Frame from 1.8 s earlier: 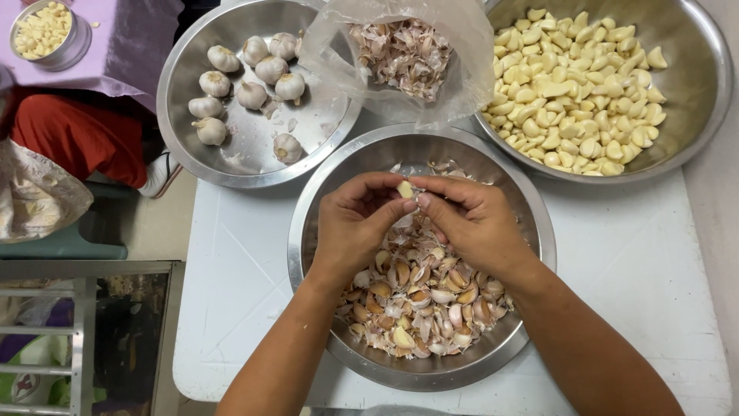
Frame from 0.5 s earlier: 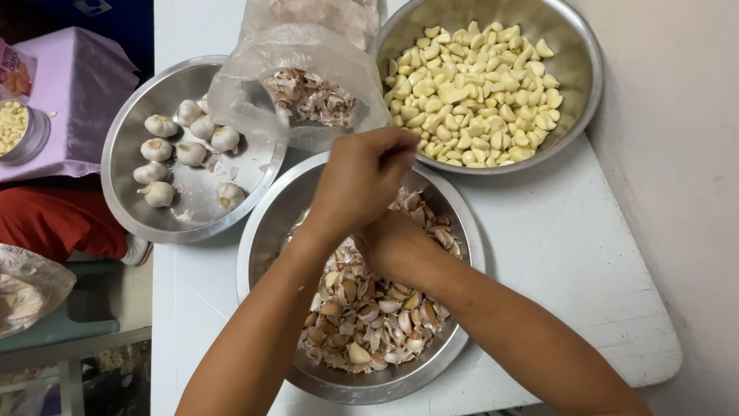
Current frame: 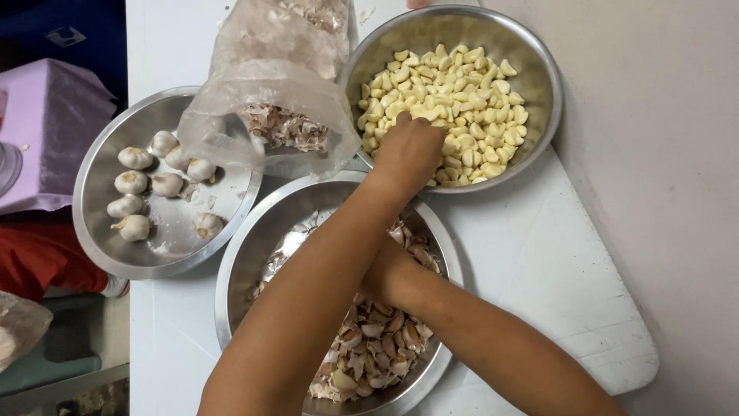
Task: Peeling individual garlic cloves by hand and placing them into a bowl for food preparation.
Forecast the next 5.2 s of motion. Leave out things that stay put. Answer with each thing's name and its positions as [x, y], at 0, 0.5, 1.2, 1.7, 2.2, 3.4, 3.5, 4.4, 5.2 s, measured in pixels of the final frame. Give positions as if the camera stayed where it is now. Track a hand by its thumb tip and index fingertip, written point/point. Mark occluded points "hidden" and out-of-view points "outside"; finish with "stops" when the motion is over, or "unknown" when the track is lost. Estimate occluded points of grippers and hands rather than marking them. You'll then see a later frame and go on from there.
plump pale yellow garlic clove: hidden [443, 147] [294, 232] [297, 242] stops
left hand: [428, 151]/[430, 150] [434, 160]/[450, 139] [296, 245]/[290, 216] [301, 250]/[300, 227] [295, 249]/[298, 228] [293, 255]/[298, 231] [296, 255]/[299, 232] [302, 254]/[294, 227] [308, 257]/[297, 232]
right hand: [340, 261]/[351, 263] [346, 268]/[350, 264] [314, 246]/[297, 222] [311, 245]/[295, 232] [301, 254]/[283, 235] [313, 241]/[300, 228] [314, 240]/[301, 227] [320, 244]/[301, 222] [310, 253]/[293, 229]

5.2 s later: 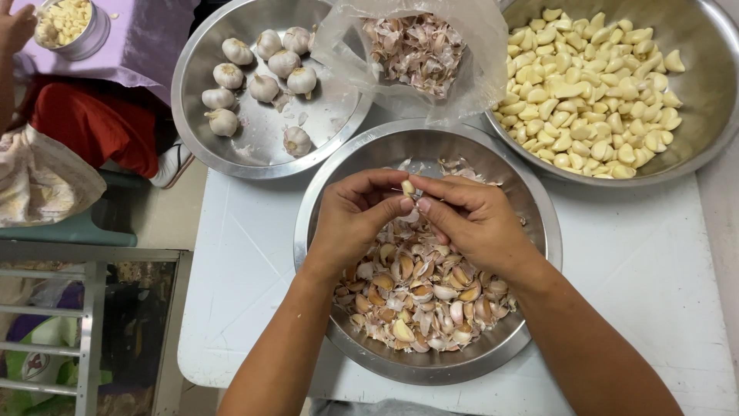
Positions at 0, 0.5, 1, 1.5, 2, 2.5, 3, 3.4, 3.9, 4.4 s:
left hand: [412, 204]/[405, 176] [417, 202]/[407, 173] [410, 194]/[404, 161] [405, 195]/[399, 170] [572, 153]/[587, 88] [635, 97]/[603, 63] [634, 165]/[654, 143] [563, 224]/[566, 227] [339, 206]/[363, 195] [360, 240]/[382, 227]
right hand: [422, 201]/[411, 171] [428, 197]/[419, 173] [439, 195]/[432, 167] [433, 205]/[415, 184] [416, 230]/[420, 235] [421, 237]/[427, 248] [436, 227]/[426, 239] [421, 218]/[405, 205] [430, 196]/[418, 188] [430, 199]/[415, 192]

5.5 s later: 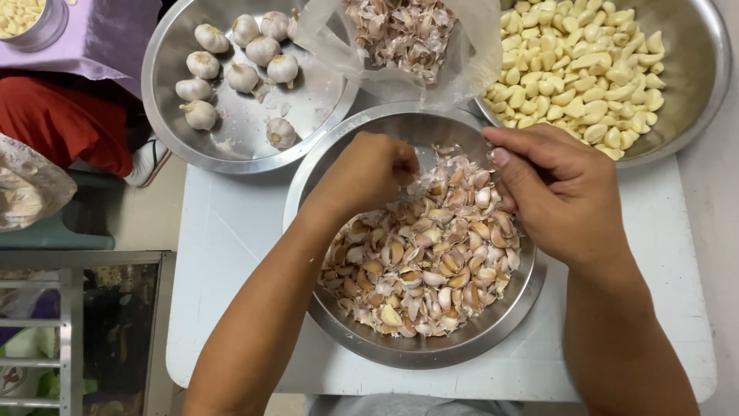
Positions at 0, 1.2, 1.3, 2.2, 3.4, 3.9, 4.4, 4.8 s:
bunch of papery garlic skins: [409, 181] [400, 178] [400, 164] hidden hidden hidden hidden hidden
small slender garlic clove: hidden hidden hidden hidden hidden [407, 190] [407, 199] [390, 186]
left hand: [399, 174]/[415, 181] [405, 188]/[405, 181] [404, 178]/[405, 167] [382, 51]/[395, 50] [375, 202]/[380, 189] [407, 204]/[413, 172] [407, 206]/[414, 182] [392, 193]/[392, 179]
right hand: [496, 157]/[484, 130] [493, 160]/[483, 132] [494, 161]/[484, 133] [501, 159]/[488, 130] [440, 182]/[420, 168] [410, 191]/[407, 174] [416, 196]/[409, 192] [414, 207]/[396, 194]

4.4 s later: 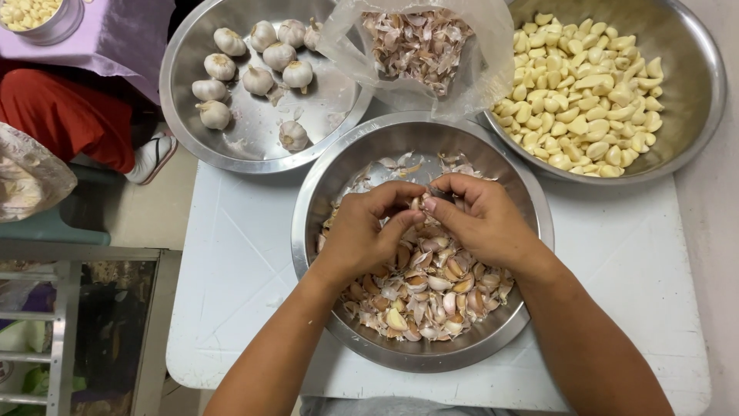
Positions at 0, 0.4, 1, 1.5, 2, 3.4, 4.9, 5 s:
small slender garlic clove: [418, 205] [401, 192] [408, 184] stops
left hand: [419, 212]/[426, 188] [403, 198]/[404, 185] [411, 190]/[406, 167] [411, 197]/[403, 170] [416, 197]/[409, 180] stops
right hand: [427, 202]/[419, 198] [425, 213]/[407, 200] [437, 197]/[425, 169] [431, 201]/[420, 178] [432, 206]/[420, 182] [430, 199]/[419, 173] stops

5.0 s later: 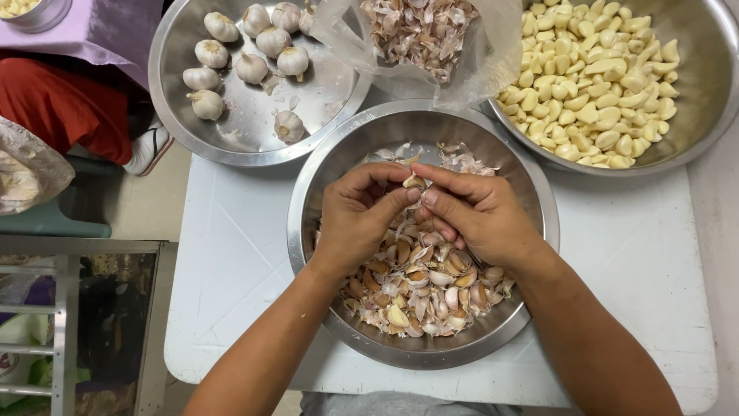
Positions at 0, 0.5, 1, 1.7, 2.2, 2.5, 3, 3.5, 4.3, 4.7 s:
right hand: [431, 198]/[420, 166] [434, 197]/[422, 170] [434, 190]/[425, 155] [432, 194]/[421, 168] [432, 191]/[423, 157] [434, 193]/[423, 167] [431, 195]/[418, 170] [442, 186]/[430, 168] [438, 192]/[426, 167] [436, 200]/[424, 180]

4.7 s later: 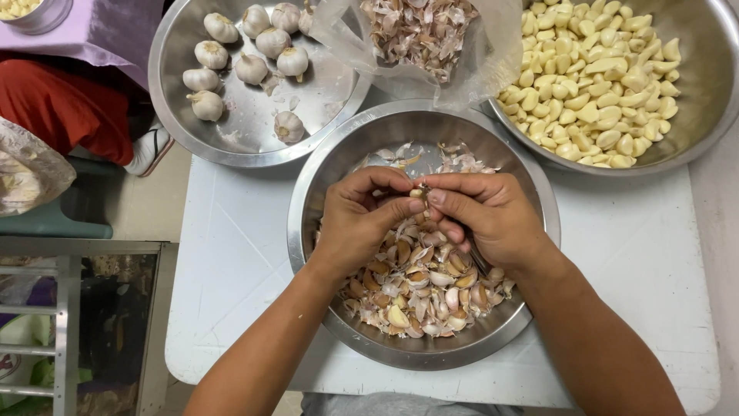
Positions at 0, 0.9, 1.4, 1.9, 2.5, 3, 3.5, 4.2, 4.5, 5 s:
small slender garlic clove: [417, 194] [403, 178] [414, 184] [405, 176] [411, 178] [521, 145] hidden hidden hidden hidden
small metal paring knife: [454, 226] [455, 221] [455, 218] hidden hidden hidden [446, 187] hidden hidden hidden
left hand: [422, 199]/[408, 184] [403, 183]/[391, 157] [413, 189]/[399, 166] [405, 181]/[397, 170] [401, 176]/[404, 176] [527, 151]/[525, 134] [391, 203]/[402, 198] [392, 194]/[401, 186] [406, 181]/[421, 175] [419, 178]/[416, 169]
right hand: [435, 200]/[424, 181] [428, 198]/[420, 165] [441, 183]/[431, 161] [431, 198]/[422, 163] [433, 204]/[419, 187] [424, 219]/[422, 216] [443, 190]/[426, 165] [441, 185]/[427, 164] [440, 193]/[426, 172] [438, 190]/[428, 165]

